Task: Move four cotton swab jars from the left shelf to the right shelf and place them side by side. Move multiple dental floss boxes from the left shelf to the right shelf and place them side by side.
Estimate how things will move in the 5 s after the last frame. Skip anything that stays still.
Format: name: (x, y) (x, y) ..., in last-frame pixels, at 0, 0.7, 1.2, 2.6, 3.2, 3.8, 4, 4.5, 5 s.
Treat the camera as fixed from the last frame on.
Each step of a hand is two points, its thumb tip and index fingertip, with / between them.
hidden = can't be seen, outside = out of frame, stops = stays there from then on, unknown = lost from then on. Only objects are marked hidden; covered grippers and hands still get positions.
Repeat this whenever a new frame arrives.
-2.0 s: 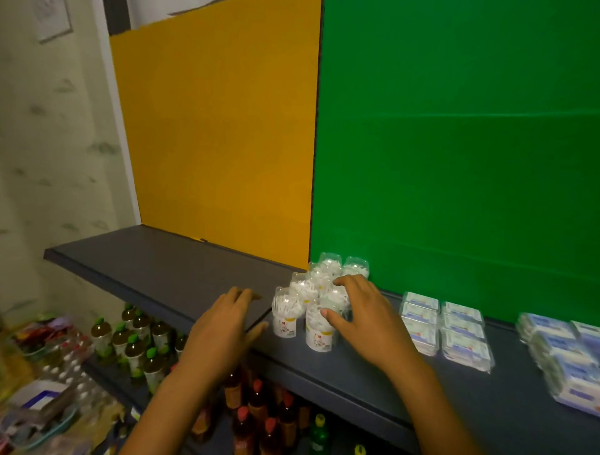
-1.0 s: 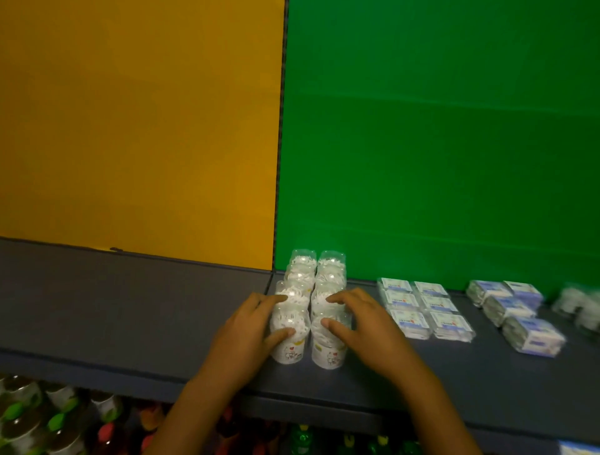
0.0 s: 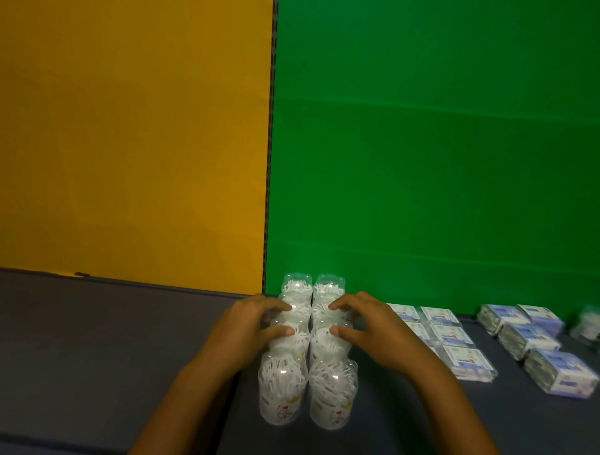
left hand: (293, 328)/(292, 305) (294, 305)/(293, 286) (293, 282)/(296, 268) (439, 380)/(402, 308) (454, 371)/(393, 305) (419, 364)/(388, 304) (417, 365)/(387, 304) (415, 365)/(384, 303) (445, 343)/(418, 295)
right hand: (331, 329)/(328, 307) (323, 307)/(322, 290) (334, 285)/(329, 270) (468, 383)/(451, 315) (464, 379)/(443, 311) (458, 372)/(440, 309) (451, 369)/(435, 310) (449, 369)/(435, 311) (496, 350)/(485, 309)

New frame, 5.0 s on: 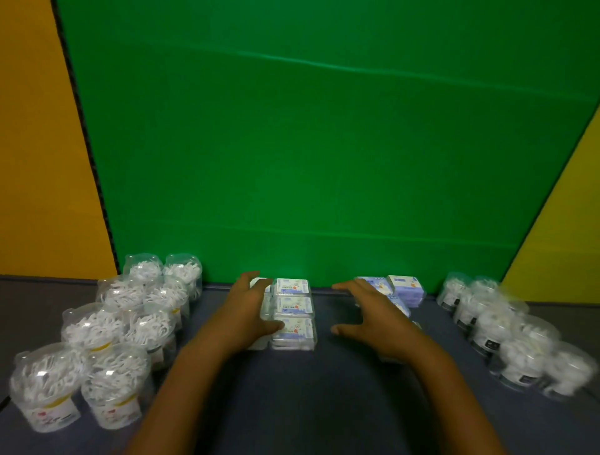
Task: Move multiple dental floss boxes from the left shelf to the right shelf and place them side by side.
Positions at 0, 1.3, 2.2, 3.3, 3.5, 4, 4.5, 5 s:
blue and white floss box pack: hidden (443, 317) (470, 307) stops
blue and white floss box pack: (398, 306) (384, 314) (381, 321) stops
left hand: (285, 322)/(270, 273) (393, 320)/(384, 290) (381, 292)/(373, 276) (372, 293)/(365, 269) (372, 294)/(365, 269) (372, 294)/(365, 270) (370, 297)/(366, 274) (372, 297)/(368, 276)
right hand: (330, 327)/(331, 284) (431, 324)/(420, 295) (416, 291)/(412, 270) (417, 300)/(418, 284) (417, 302)/(410, 276) (421, 297)/(404, 273) (406, 282)/(403, 277) (421, 299)/(409, 277)

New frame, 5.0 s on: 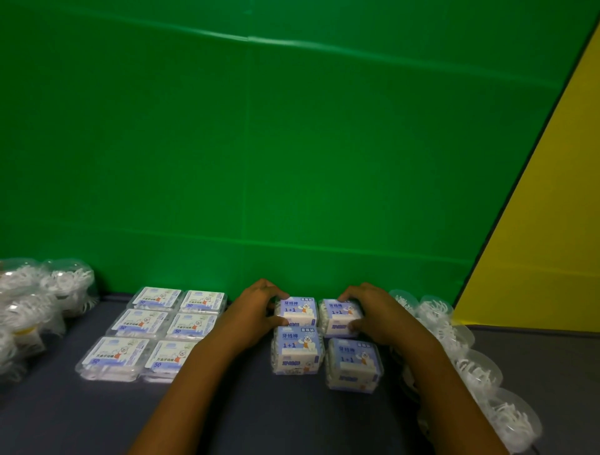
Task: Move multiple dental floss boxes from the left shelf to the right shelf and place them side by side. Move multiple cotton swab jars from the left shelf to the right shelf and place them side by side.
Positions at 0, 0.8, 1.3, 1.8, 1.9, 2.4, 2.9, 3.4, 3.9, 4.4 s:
blue and white floss box pack: (353, 365) (347, 352) (342, 337) (312, 336) (312, 337) (311, 334) (323, 340) stops
blue and white floss box pack: (340, 317) (335, 308) (334, 303) (312, 302) (312, 303) (311, 303) (321, 307) stops
blue and white floss box pack: (298, 350) (299, 346) (297, 333) (271, 332) (270, 332) (269, 330) (257, 328) stops
blue and white floss box pack: (296, 311) (297, 305) (295, 301) (270, 300) (270, 300) (270, 299) (265, 299) stops
clear swab jar with black label: hidden hidden hidden hidden hidden hidden (465, 427) (472, 430) (456, 419) (450, 419)
clear swab jar with black label: (512, 422) (512, 422) (512, 422) (512, 422) (512, 422) (512, 422) (512, 422) (510, 436) (502, 420) (485, 417)
clear swab jar with black label: hidden hidden hidden hidden hidden hidden hidden (507, 395) (480, 381) (469, 374)
clear swab jar with black label: hidden hidden hidden hidden hidden hidden hidden (512, 373) (513, 367) (477, 352)
left hand: (288, 320)/(290, 293) (295, 351)/(301, 317) (301, 347)/(294, 298) (269, 342)/(261, 295) (271, 344)/(260, 296) (269, 340)/(259, 294) (356, 354)/(346, 316) (501, 449)/(485, 382) (488, 439)/(435, 346) (471, 437)/(447, 356)
right hand: (349, 323)/(339, 295) (350, 357)/(339, 320) (346, 350)/(339, 294) (316, 351)/(319, 298) (319, 353)/(320, 300) (317, 349)/(318, 300) (417, 347)/(412, 310) outside/(503, 384) (499, 440)/(483, 348) (483, 451)/(468, 335)

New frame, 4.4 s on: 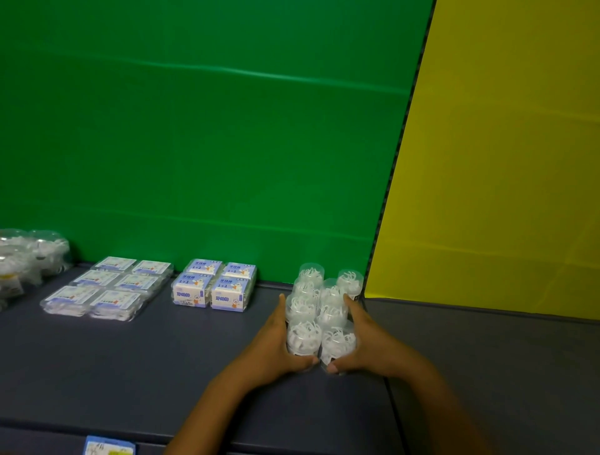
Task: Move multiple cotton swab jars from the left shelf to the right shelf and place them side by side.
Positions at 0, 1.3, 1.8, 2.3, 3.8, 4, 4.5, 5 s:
clear swab jar with black label: (304, 344) (285, 346) stops
clear swab jar with black label: (338, 348) (319, 344) (319, 344) (319, 344) (319, 344) (319, 344) (319, 344) (322, 351)
clear swab jar with black label: (301, 311) (289, 311) (289, 311) (289, 311) (289, 311) (289, 311) (288, 308) (292, 313)
clear swab jar with black label: (333, 316) (321, 312) (321, 312) (321, 312) (321, 312) (321, 312) (323, 317) (323, 319)
clear swab jar with black label: (306, 292) (306, 292) (295, 289) stops
clear swab jar with black label: (334, 296) (330, 294) (320, 293) stops
clear swab jar with black label: (311, 276) (311, 276) (311, 276) (311, 276) (296, 273) stops
clear swab jar with black label: (350, 283) (350, 283) (350, 283) (340, 282) (318, 276) stops
left hand: (316, 357)/(302, 295) (275, 295)/(269, 277) (290, 292)/(287, 282) (291, 268)/(288, 260) (288, 270)/(293, 261) (289, 272)/(296, 266) (289, 314)/(288, 287) (296, 339)/(287, 302)
right hand: (325, 368)/(345, 291) (342, 304)/(345, 291) (330, 293)/(326, 283) (342, 280)/(341, 267) (331, 277)/(318, 269) (332, 278)/(319, 272) (326, 300)/(324, 289) (316, 357)/(323, 308)

